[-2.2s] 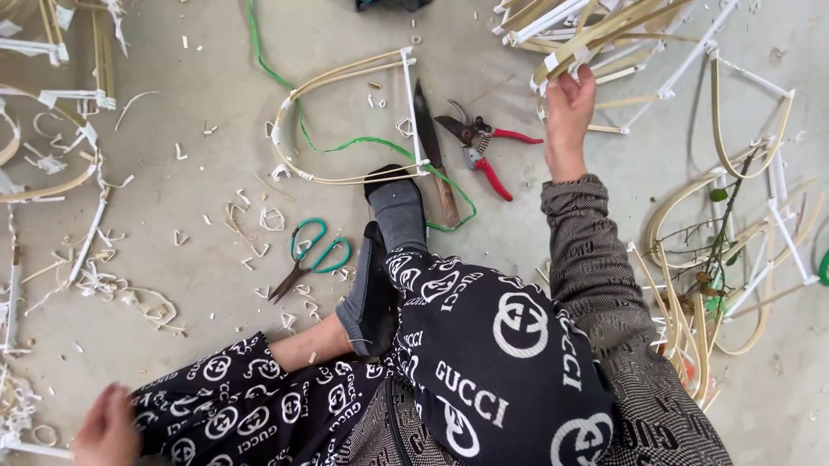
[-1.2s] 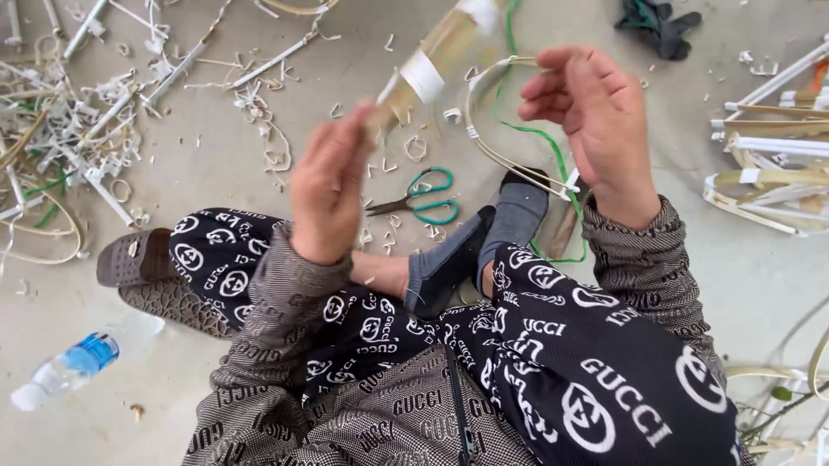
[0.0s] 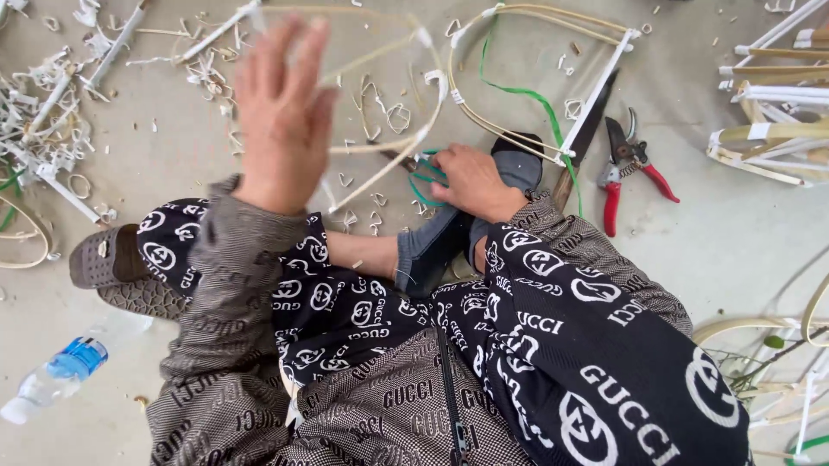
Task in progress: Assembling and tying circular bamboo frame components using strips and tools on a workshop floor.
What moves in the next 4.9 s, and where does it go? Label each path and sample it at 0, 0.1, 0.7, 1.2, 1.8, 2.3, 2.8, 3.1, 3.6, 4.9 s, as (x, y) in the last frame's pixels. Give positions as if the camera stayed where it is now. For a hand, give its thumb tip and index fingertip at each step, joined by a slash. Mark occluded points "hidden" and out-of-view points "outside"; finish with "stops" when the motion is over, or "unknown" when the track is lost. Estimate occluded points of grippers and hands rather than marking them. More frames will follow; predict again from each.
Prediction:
green-handled scissors: (422, 173) (425, 172) (461, 184) (434, 212) (449, 210) (472, 210) (457, 211) (507, 185) (542, 157) (509, 163)
taped bamboo arch frame with white crossbars: (363, 104) (361, 78) (342, 66) (364, 128) (396, 137) (364, 118) (407, 135) (377, 140) (345, 181) (340, 125)
left hand: (332, 103)/(336, 52) (379, 131)/(377, 86) (376, 113)/(383, 90) (370, 168)/(334, 77) (399, 216)/(403, 130) (378, 197)/(367, 122) (401, 211)/(399, 136) (363, 186)/(365, 117) (285, 144)/(303, 84) (238, 150)/(267, 127)
right hand: (435, 188)/(439, 166) (439, 187)/(445, 168) (459, 201)/(465, 183) (443, 229)/(417, 254) (470, 248)/(430, 252) (485, 246)/(446, 241) (491, 227)/(428, 254) (548, 196)/(487, 229) (594, 172)/(501, 184) (511, 203)/(464, 175)

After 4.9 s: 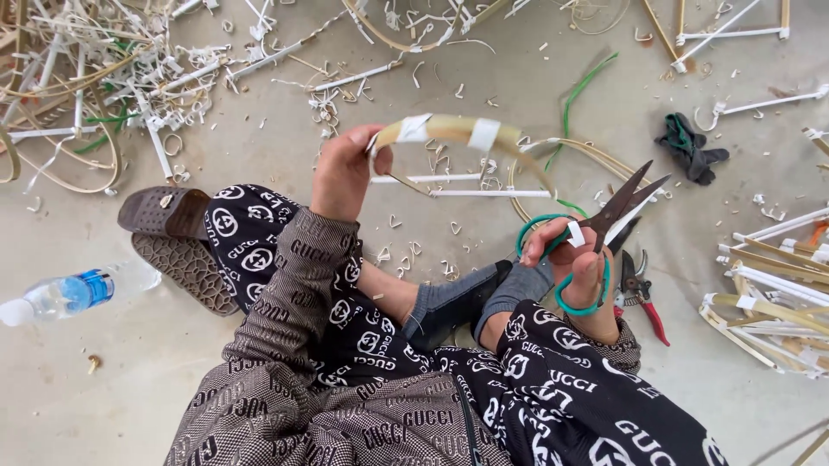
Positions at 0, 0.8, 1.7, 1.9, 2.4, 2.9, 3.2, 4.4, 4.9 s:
green-handled scissors: (586, 236) (506, 276) (502, 267) (498, 266) (491, 270) (495, 273) (499, 271) (528, 256) (546, 261)
taped bamboo arch frame with white crossbars: (453, 155) (422, 176) (419, 186) (395, 170) (399, 176) (405, 178) (420, 185) (506, 150) (496, 154)
left hand: (365, 141)/(394, 133) (381, 96)/(376, 130) (399, 96)/(391, 130) (398, 93)/(380, 124) (395, 84)/(377, 112) (410, 92)/(393, 117) (419, 96)/(403, 123) (480, 232)/(491, 205) (493, 254)/(513, 225)
right hand: (594, 263)/(544, 231) (533, 296)/(487, 288) (510, 281)/(493, 289) (499, 279)/(495, 292) (511, 292)/(479, 305) (514, 293)/(484, 308) (523, 289)/(482, 309) (571, 271)/(488, 292) (595, 272)/(507, 303)

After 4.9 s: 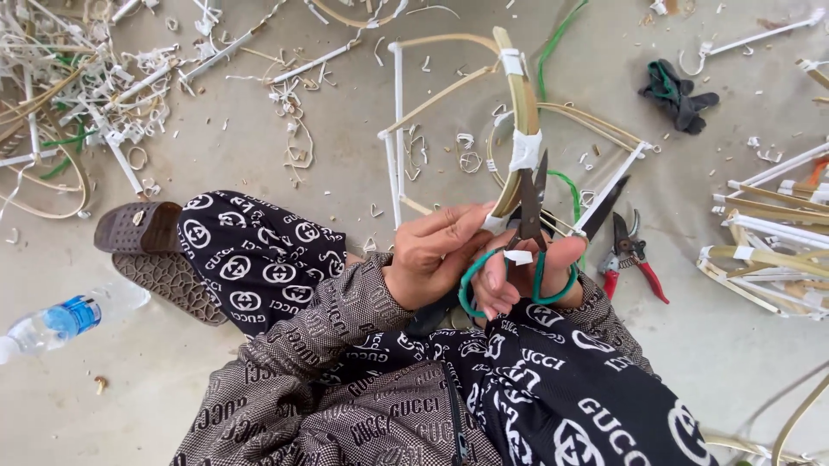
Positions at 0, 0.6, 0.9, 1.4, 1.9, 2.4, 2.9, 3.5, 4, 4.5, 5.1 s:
green-handled scissors: (526, 241) (525, 232) (532, 243) (511, 220) (453, 196) (460, 195) stops
taped bamboo arch frame with white crossbars: (466, 129) (472, 119) (473, 140) (408, 74) (373, 115) (451, 130) (444, 121) (494, 84) (409, 149) (435, 148) (424, 150)
left hand: (478, 236)/(492, 204) (458, 220)/(479, 192) (472, 246)/(498, 218) (388, 161)/(393, 129) (368, 140)/(365, 98) (378, 141)/(382, 104) (344, 112)/(346, 81) (19, 40)/outside (426, 137)/(456, 118) (471, 176)/(478, 129) (366, 83)/(355, 81)
right hand: (585, 243)/(497, 284) (572, 247)/(504, 276) (591, 246)/(505, 285) (553, 228)/(510, 262) (455, 216)/(469, 205) (427, 220)/(431, 217) (487, 227)/(480, 239) (529, 205)/(512, 219) (490, 241)/(483, 256) (507, 242)/(495, 266) (515, 233)/(497, 256)

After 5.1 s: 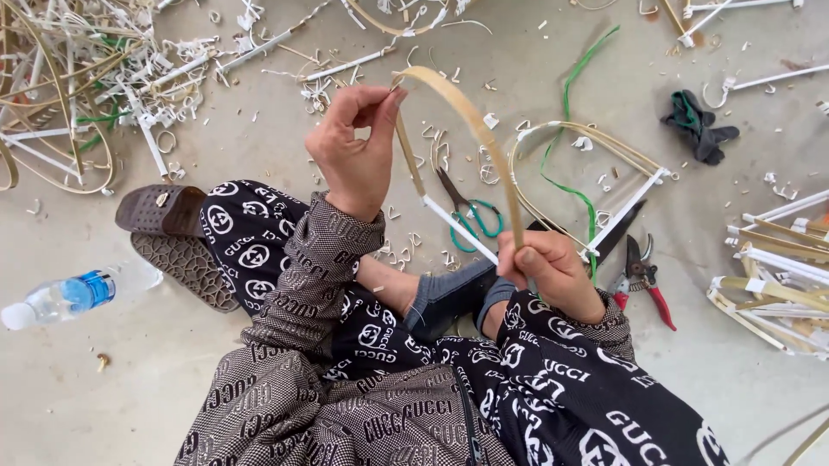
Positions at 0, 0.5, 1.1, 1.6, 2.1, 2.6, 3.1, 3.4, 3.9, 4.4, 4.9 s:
taped bamboo arch frame with white crossbars: (460, 162) (519, 131) (542, 119) (563, 173) (648, 70) (668, 60) (701, 43) (735, 26) stops
taped multi-strip bamboo arch frame: (586, 184) (586, 184) (586, 184) (586, 184) (586, 184) (596, 167) (607, 131) (548, 176) (539, 181) (435, 162) (521, 134)
left hand: (397, 98)/(387, 95) (401, 153)/(411, 100) (429, 179)/(452, 152) (478, 240)/(504, 215) (391, 222)/(399, 205) (425, 250)/(433, 236) (450, 198)/(442, 143) (449, 162)/(461, 134) (442, 169)/(454, 144) (442, 167)/(458, 171) (435, 177)/(436, 133)
right hand: (526, 252)/(506, 273) (519, 239)/(497, 246) (566, 182)/(554, 163) (536, 185)/(530, 171) (696, 106)/(686, 90) (536, 206)/(543, 194) (578, 208)/(575, 195) (602, 241)/(584, 237) (633, 227)/(597, 185) (578, 214)/(557, 187) (570, 171)/(566, 138)

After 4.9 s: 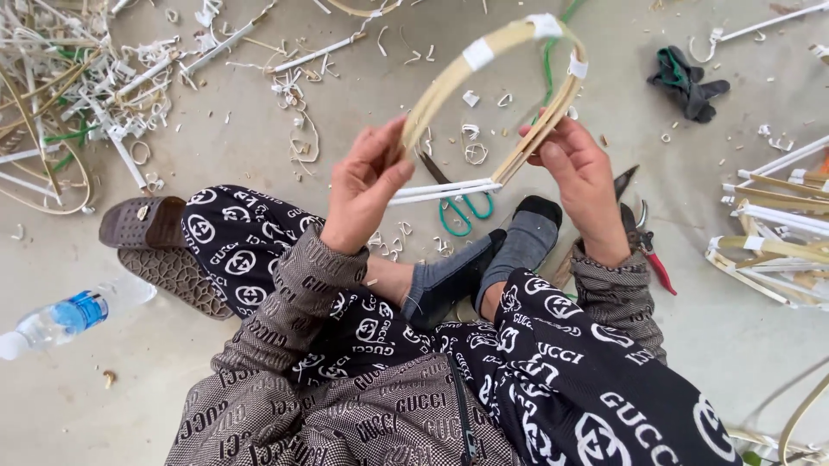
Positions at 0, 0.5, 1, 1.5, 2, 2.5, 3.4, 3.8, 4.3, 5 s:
green-handled scissors: (457, 197) (457, 197) (457, 197) (457, 197) (457, 197) (463, 198) (469, 198) (529, 174) (483, 236) (497, 228)
taped multi-strip bamboo arch frame: (490, 114) (518, 171) (510, 148) (491, 138) (491, 142) (469, 161) (394, 126) (409, 127) (450, 146) (455, 133)
left hand: (410, 166)/(406, 120) (465, 229)/(486, 216) (457, 195)/(481, 184) (442, 175)/(469, 128) (395, 200)/(408, 120) (478, 205)/(484, 172) (315, 173)/(330, 168) (351, 181)/(371, 166) (444, 191)/(450, 157) (463, 213)/(469, 183)
right hand: (550, 146)/(544, 111) (532, 144)/(525, 130) (543, 134)/(536, 120) (523, 151)/(505, 148) (559, 160)/(544, 158) (464, 225)/(468, 195) (476, 218)/(476, 194) (526, 177)/(510, 168) (517, 253)/(470, 263) (532, 247)/(476, 264)

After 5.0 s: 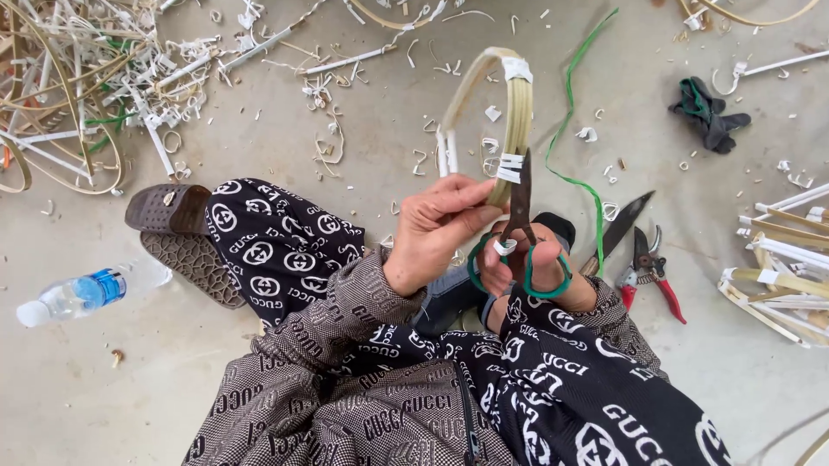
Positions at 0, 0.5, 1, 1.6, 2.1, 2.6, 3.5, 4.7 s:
green-handled scissors: (519, 230) (501, 197) (476, 194) stops
taped multi-strip bamboo arch frame: (490, 129) (431, 132) (445, 165) (439, 198) hidden hidden hidden hidden
left hand: (485, 214)/(494, 183) (413, 157)/(395, 101) (432, 166)/(435, 166) (334, 126)/(342, 111) (250, 126)/(232, 103) (254, 142)/(243, 133) (253, 150)/(249, 148) (333, 119)/(367, 80)
right hand: (554, 251)/(494, 265) (493, 213)/(482, 204) (490, 192)/(512, 137) (522, 207)/(526, 185) outside (828, 153)/outside outside (617, 151)/(599, 133)

